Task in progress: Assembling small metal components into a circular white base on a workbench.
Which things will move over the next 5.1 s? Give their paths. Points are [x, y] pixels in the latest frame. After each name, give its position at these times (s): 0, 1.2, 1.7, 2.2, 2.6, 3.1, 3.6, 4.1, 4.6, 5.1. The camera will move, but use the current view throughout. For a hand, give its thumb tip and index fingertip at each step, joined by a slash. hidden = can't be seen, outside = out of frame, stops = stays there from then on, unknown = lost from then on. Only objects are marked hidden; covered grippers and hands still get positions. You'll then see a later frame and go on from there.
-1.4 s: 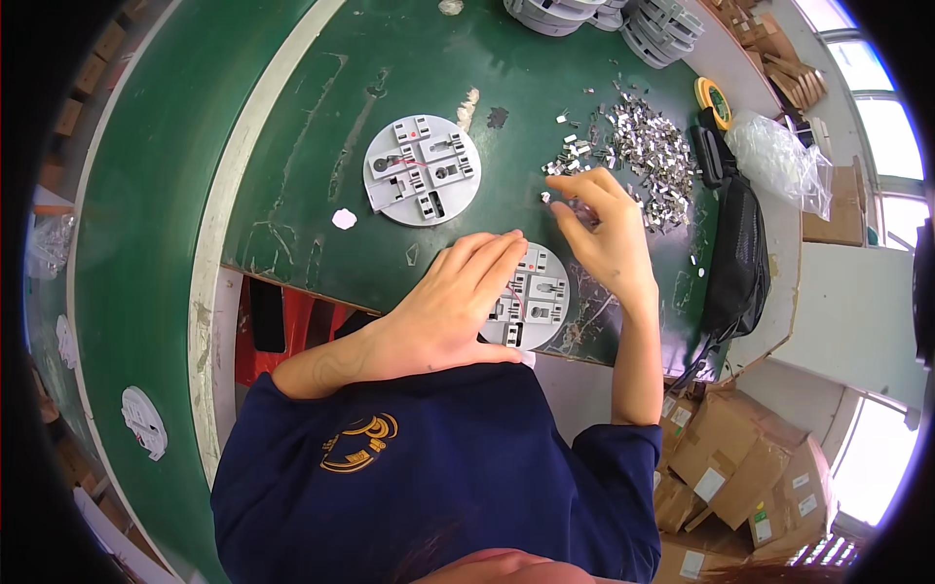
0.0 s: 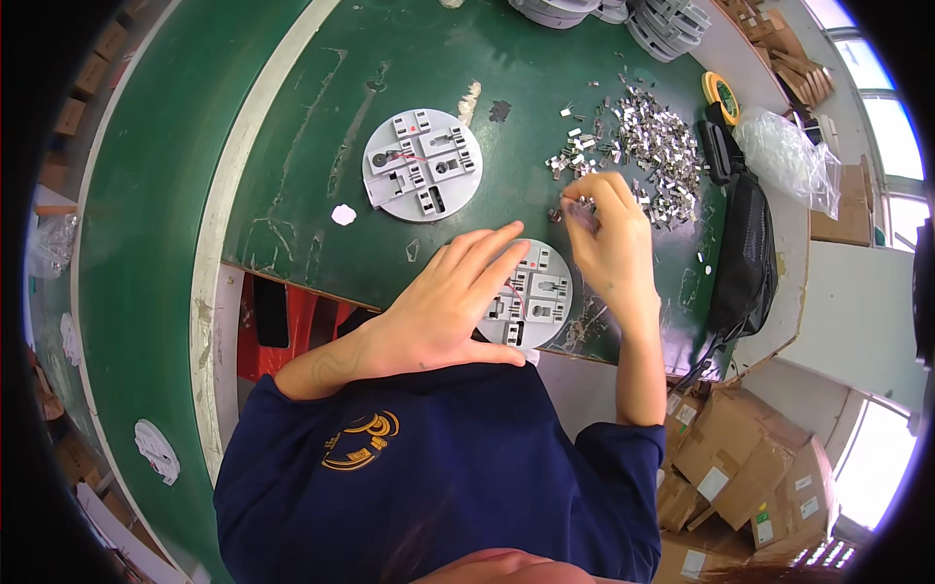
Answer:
round white plastic base: [517, 293] [520, 292] [520, 293] [519, 291] [518, 292] [516, 292] [516, 292] [516, 293] [517, 292] [143, 153]
small screwdriver: [584, 215] [581, 321] [577, 326] [574, 318] [573, 312] [569, 300] [563, 298] [612, 312] [640, 301] [664, 291]
small metal clip: [564, 201] [531, 298] [530, 300] [521, 296] [519, 288] [516, 283] [515, 281] hidden hidden hidden
left hand: [516, 348]/[527, 246] [508, 305]/[509, 292] [510, 306]/[509, 294] [503, 303]/[507, 290] [502, 295]/[507, 283] [502, 294]/[508, 279] [501, 298]/[504, 278] [519, 345]/[532, 242] [513, 344]/[532, 238] [214, 140]/[149, 140]
right hand: [572, 205]/[571, 191] [537, 304]/[544, 292] [534, 308]/[541, 294] [530, 305]/[530, 294] [529, 297]/[528, 285] [529, 294]/[527, 279] [535, 285]/[536, 286] [635, 289]/[593, 330] [654, 285]/[609, 317] [672, 260]/[638, 283]

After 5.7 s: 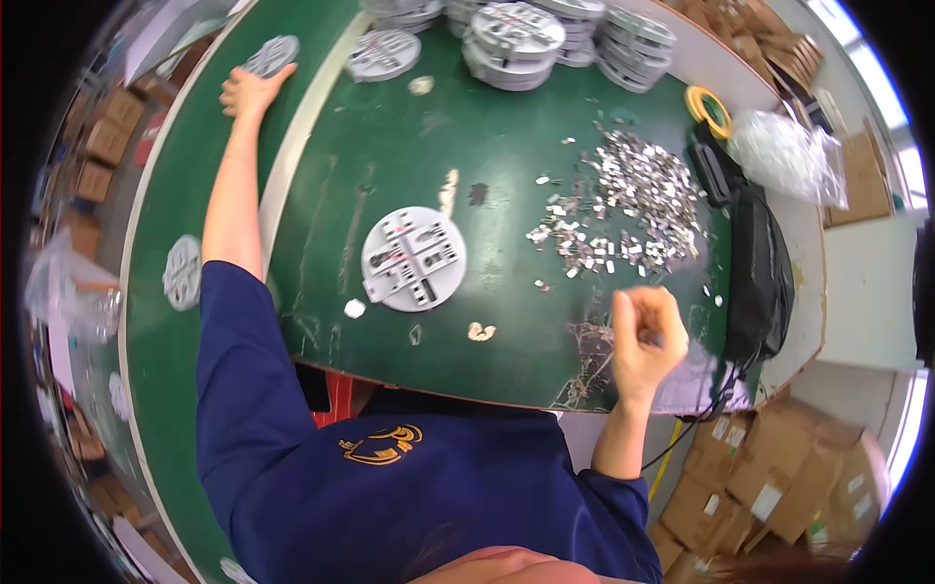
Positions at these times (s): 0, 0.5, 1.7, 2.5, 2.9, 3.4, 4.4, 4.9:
round white plastic base: [270, 58] [258, 33] [499, 368] [512, 373] [503, 355] [513, 368] stops
small screwdriver: [647, 333] [554, 300] [599, 304] [606, 357] [612, 357] [617, 352] [578, 359] [578, 359]
small metal clip: hidden hidden [576, 287] [555, 347] [559, 344] [561, 339] [525, 361] [522, 360]
left hand: [289, 68]/[231, 72] [268, 41]/[230, 45] [471, 411]/[505, 319] [503, 417]/[533, 356] [500, 382]/[497, 321] [500, 380]/[503, 359] [511, 378]/[515, 365] [503, 376]/[504, 365]
right hand: [623, 297]/[626, 305] [552, 296]/[546, 279] [580, 299]/[579, 278] [566, 351]/[563, 339] [567, 348]/[564, 334] [566, 343]/[562, 330] [535, 362]/[528, 354] [533, 362]/[533, 356]

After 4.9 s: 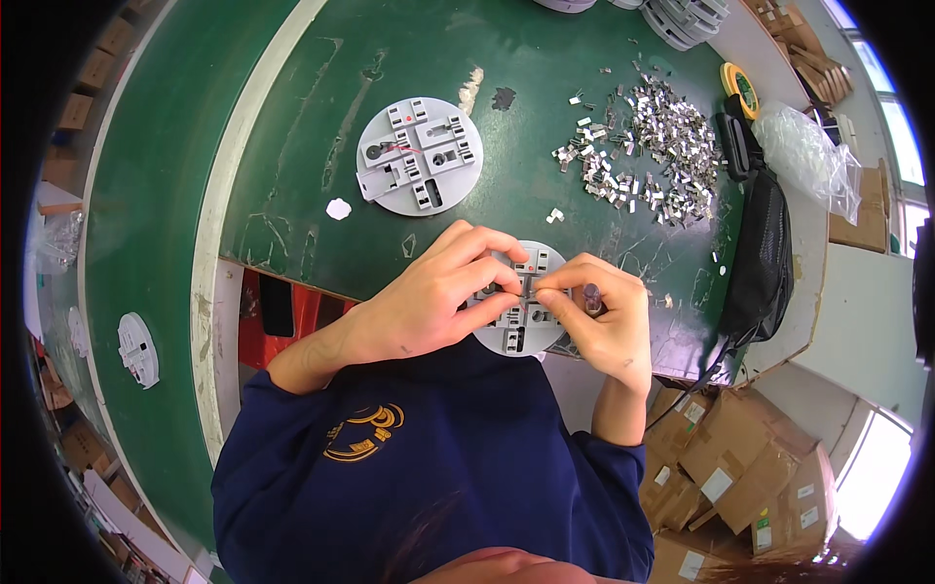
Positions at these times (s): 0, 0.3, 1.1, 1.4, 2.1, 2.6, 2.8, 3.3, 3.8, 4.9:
small screwdriver: [592, 298] [592, 300] [542, 327] [554, 320] [623, 311] [611, 301] [610, 288] [656, 304] [591, 224] [614, 240]
small metal clip: [555, 216] [555, 216] [555, 216] [555, 216] [555, 216] [555, 216] [555, 216] [555, 216] [554, 213] [579, 208]
left hand: [504, 306]/[509, 294] [502, 307]/[507, 295] [499, 301]/[497, 288] [496, 303]/[498, 289] [516, 367]/[515, 233] [510, 362]/[518, 238] [515, 356]/[522, 232] [517, 354]/[523, 235] [509, 353]/[521, 229] [513, 348]/[528, 245]
right hand: [540, 294]/[542, 287] [540, 293]/[544, 287] [534, 304]/[526, 292] [534, 301]/[524, 287] [632, 287]/[590, 322] [612, 262]/[571, 315] [603, 237]/[569, 302] [654, 252]/[612, 302] [563, 218]/[567, 201] [582, 225]/[580, 207]

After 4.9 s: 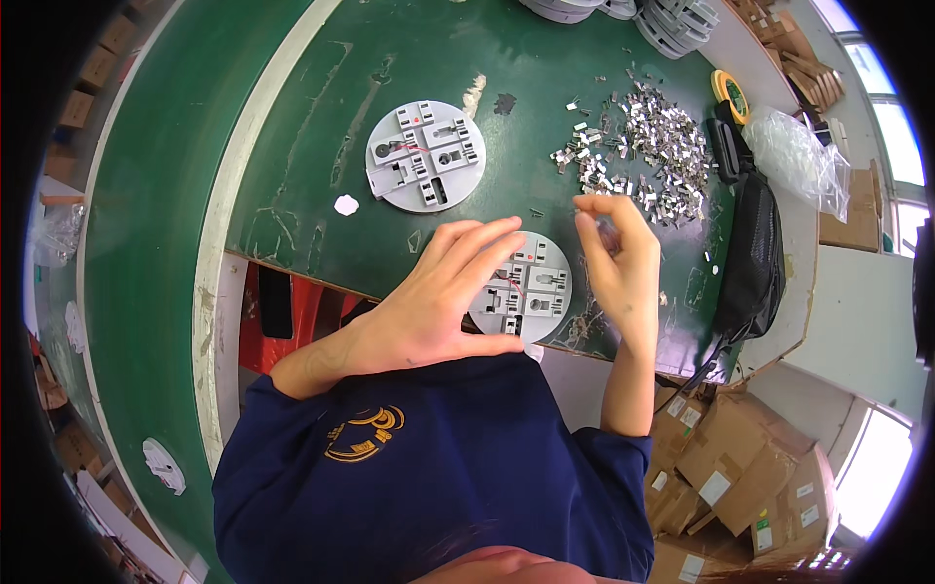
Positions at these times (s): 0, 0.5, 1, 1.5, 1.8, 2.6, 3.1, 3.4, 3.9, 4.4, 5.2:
small screwdriver: [609, 238] [585, 341] [573, 347] [575, 316] [564, 310] [557, 299] [615, 303] [616, 318] [589, 328] [604, 316] [621, 293]
small metal clip: [576, 207] [532, 291] [527, 289] [519, 287] [511, 281] [506, 273] hidden hidden hidden hidden hidden
left hand: [514, 343]/[528, 242] [514, 299]/[523, 282] [512, 300]/[524, 284] [500, 294]/[506, 280] [493, 290]/[497, 278] [491, 287]/[495, 273] [490, 310]/[499, 266] [507, 348]/[525, 233] unknown
right hand: [579, 225]/[577, 207] [537, 301]/[540, 291] [531, 298]/[537, 292] [528, 299]/[533, 285] [521, 295]/[522, 281] [516, 289]/[518, 278] [559, 277]/[567, 306] [613, 279]/[579, 327] [575, 268]/[544, 318] [582, 277]/[552, 313] [621, 264]/[584, 288]

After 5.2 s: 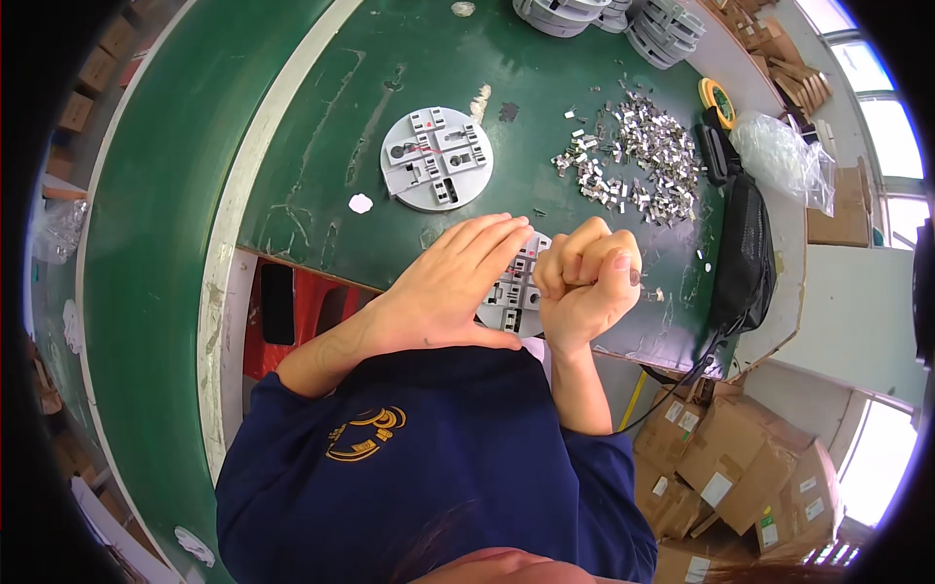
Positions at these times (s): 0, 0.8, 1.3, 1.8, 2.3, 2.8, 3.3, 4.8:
round white plastic base: [516, 283] [518, 279] [516, 284] [516, 284] [473, 277] [155, 382] stops
round white plastic base: [437, 158] [437, 158] [437, 158] [437, 158] [437, 158] [437, 158] [511, 266] [513, 267]
small screwdriver: [625, 277] [593, 321] [632, 302] [602, 270] [599, 236] [576, 254] [622, 287] [566, 321]
small metal clip: hidden hidden hidden hidden hidden [531, 232] [566, 264] [522, 274]
left hand: [514, 342]/[529, 228] [516, 337]/[528, 227] [511, 292]/[515, 265] [497, 282]/[501, 266] [462, 339]/[492, 232] [310, 140]/[233, 102] [506, 323]/[519, 218] [503, 282]/[506, 271]
right hand: [625, 249]/[590, 276] [576, 276]/[562, 308] [640, 280]/[602, 316] [628, 223]/[604, 267] [573, 219]/[573, 214] [541, 237]/[542, 226] [570, 273]/[570, 255] [529, 286]/[533, 276]

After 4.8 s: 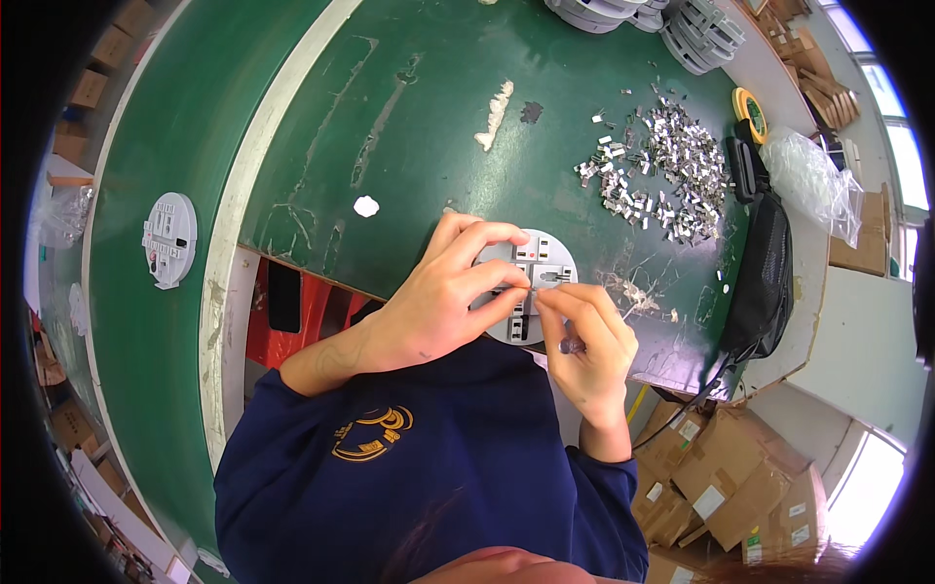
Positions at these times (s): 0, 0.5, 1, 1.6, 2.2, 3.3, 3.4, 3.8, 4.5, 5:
round white plastic base: [523, 286] [521, 285] [517, 287] [515, 292] [524, 286] [160, 161] stops
round white plastic base: outside outside outside outside outside outside outside outside [490, 248] [523, 308]
small screwdriver: [574, 345] [551, 315] [561, 294] [595, 291] [583, 317] [672, 330] [670, 331] [678, 344] [633, 257] [614, 252]
small metal clip: [533, 291] [519, 280] [519, 277] hidden hidden hidden hidden hidden hidden hidden
left hand: [513, 296]/[516, 286] [505, 289]/[510, 275] [502, 288]/[506, 274] [504, 306]/[511, 264] [518, 343]/[528, 225] [283, 112]/[205, 91] [310, 103]/[231, 69] outside [447, 317]/[523, 181] [493, 362]/[548, 273]
right hand: [540, 303]/[544, 296] [537, 291]/[533, 281] [543, 294]/[540, 281] [547, 274]/[558, 297] [549, 279]/[554, 323] [681, 308]/[636, 334] [678, 310]/[635, 335] [663, 304]/[639, 321] [612, 252]/[605, 228] [602, 249]/[600, 235]

